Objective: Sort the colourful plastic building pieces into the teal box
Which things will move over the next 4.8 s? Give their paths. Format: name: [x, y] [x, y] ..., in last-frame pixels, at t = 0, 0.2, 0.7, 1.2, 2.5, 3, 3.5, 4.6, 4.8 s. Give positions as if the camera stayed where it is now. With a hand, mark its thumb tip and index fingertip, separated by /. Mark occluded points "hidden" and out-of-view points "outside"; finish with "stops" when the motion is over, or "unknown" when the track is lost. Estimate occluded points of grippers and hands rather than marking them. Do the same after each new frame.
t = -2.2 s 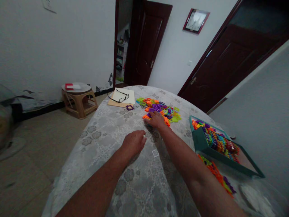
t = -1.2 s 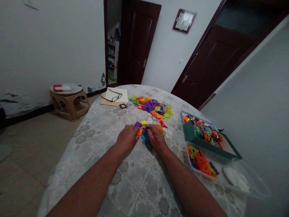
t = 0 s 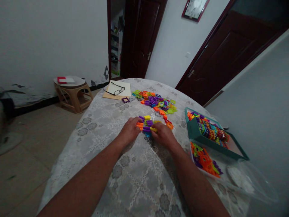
bunch of yellow, orange and purple ridged pieces: [147, 128] [147, 127] [152, 128] [156, 127] [180, 115] [210, 116] hidden hidden hidden
left hand: [137, 128]/[143, 123] [137, 127]/[144, 123] [143, 133]/[147, 127] [146, 132]/[146, 130] [146, 127]/[147, 121] [143, 125]/[142, 123] [142, 124]/[140, 124] [141, 128]/[144, 123] [140, 129]/[144, 123]
right hand: [152, 131]/[151, 129] [150, 129]/[149, 128] [156, 124]/[154, 122] [158, 121]/[158, 121] [177, 107]/[176, 106] [211, 107]/[209, 110] [212, 108]/[214, 108] [153, 128]/[151, 120] [148, 126]/[147, 120]

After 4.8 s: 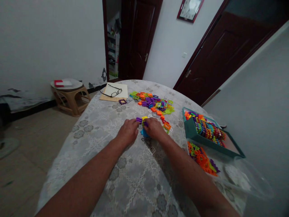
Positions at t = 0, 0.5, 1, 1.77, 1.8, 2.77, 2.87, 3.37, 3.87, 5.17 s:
bunch of purple and yellow ridged pieces: [142, 121] [138, 123] [140, 119] [144, 115] [145, 114] hidden hidden hidden hidden hidden
lime green toothed square piece: [156, 134] [156, 134] [156, 134] [156, 134] [156, 134] [156, 134] [156, 134] [156, 134] [152, 131] [145, 130]
left hand: [136, 130]/[140, 124] [136, 129]/[139, 128] [135, 128]/[137, 126] [136, 128]/[136, 127] [136, 128]/[136, 127] [136, 128]/[136, 128] [136, 128]/[136, 128] [147, 144]/[149, 131] [145, 141]/[147, 130] [138, 133]/[142, 127]
right hand: [145, 127]/[144, 121] [140, 125]/[136, 121] [141, 121]/[137, 115] [144, 118]/[144, 115] [145, 117]/[144, 114] unknown

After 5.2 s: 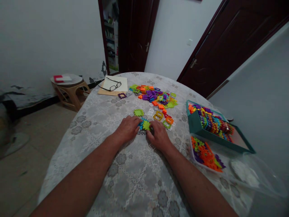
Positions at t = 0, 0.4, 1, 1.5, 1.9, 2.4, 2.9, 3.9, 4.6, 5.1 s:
lime green toothed square piece: [146, 125] [148, 124] [152, 122] [146, 126] [135, 119] [142, 123] [143, 125] [142, 126] [143, 126] [146, 128]
left hand: [139, 128]/[142, 122] [141, 130]/[141, 126] [141, 121]/[141, 122] [145, 127]/[145, 128] [134, 119]/[135, 118] [141, 127]/[140, 127] [142, 129]/[143, 129] [139, 129]/[142, 127] [140, 128]/[146, 121] [142, 130]/[144, 129]
right hand: [149, 131]/[148, 127] [151, 127]/[148, 126] [157, 124]/[154, 120] [151, 125]/[149, 124] [143, 132]/[143, 124] [147, 130]/[144, 125] [152, 127]/[151, 121] [159, 126]/[157, 125] [148, 127]/[144, 125] [158, 123]/[157, 118]

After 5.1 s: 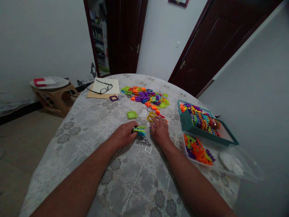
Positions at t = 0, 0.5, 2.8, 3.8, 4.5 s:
orange toothed square piece: [163, 121] [163, 121] [163, 121] [163, 121] [146, 125]
left hand: [136, 133]/[138, 131] [136, 134]/[139, 132] [138, 133]/[140, 128] [133, 127]/[134, 123] [135, 131]/[139, 122]
right hand: [152, 124]/[150, 119] [153, 125]/[154, 125] [211, 126]/[213, 122] [183, 123]/[181, 120] [144, 127]/[144, 122]

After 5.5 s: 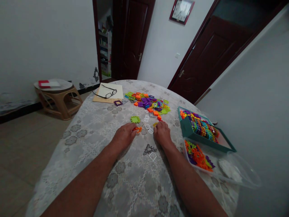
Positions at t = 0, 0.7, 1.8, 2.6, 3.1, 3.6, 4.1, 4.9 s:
mustard toothed frame piece: [155, 125] [139, 130] [139, 131] [139, 131] [139, 132] hidden hidden hidden
lime green toothed square piece: [135, 119] [135, 119] [135, 119] [135, 119] [135, 119] [135, 119] [135, 119] [139, 126]
grey toothed frame piece: hidden hidden hidden [155, 124] [154, 125] [141, 129] [139, 130] hidden
right hand: [156, 128]/[156, 127] [142, 132]/[140, 134] [154, 125]/[154, 124] [155, 126]/[156, 123] [156, 125]/[158, 122] [145, 130]/[143, 128] [142, 122]/[139, 116] [144, 122]/[143, 123]

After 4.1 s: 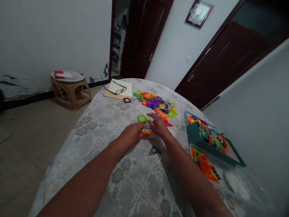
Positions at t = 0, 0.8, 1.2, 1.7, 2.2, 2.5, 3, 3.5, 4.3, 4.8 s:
orange toothed square piece: [146, 133] [146, 132] [145, 133] [146, 130] [133, 107] [138, 118] [144, 134] [143, 130] [229, 137] hidden
lime green toothed square piece: [142, 119] [146, 125] [145, 125] [145, 125] [144, 126] [143, 125] [143, 129] [144, 126] [233, 134] hidden
left hand: [142, 134]/[145, 133] [143, 134]/[144, 133] [141, 134]/[144, 132] [142, 131]/[147, 120] [136, 111]/[133, 105] [141, 121]/[138, 117] [140, 136]/[141, 134] [141, 132]/[142, 128] [144, 133]/[143, 129] [144, 133]/[143, 130]
right hand: [149, 121]/[146, 116] [151, 122]/[150, 123] [148, 127]/[147, 124] [150, 127]/[149, 126] [152, 123]/[150, 118] [145, 130]/[143, 125] [149, 127]/[148, 133] [142, 132]/[144, 131] [228, 137]/[230, 138] unknown

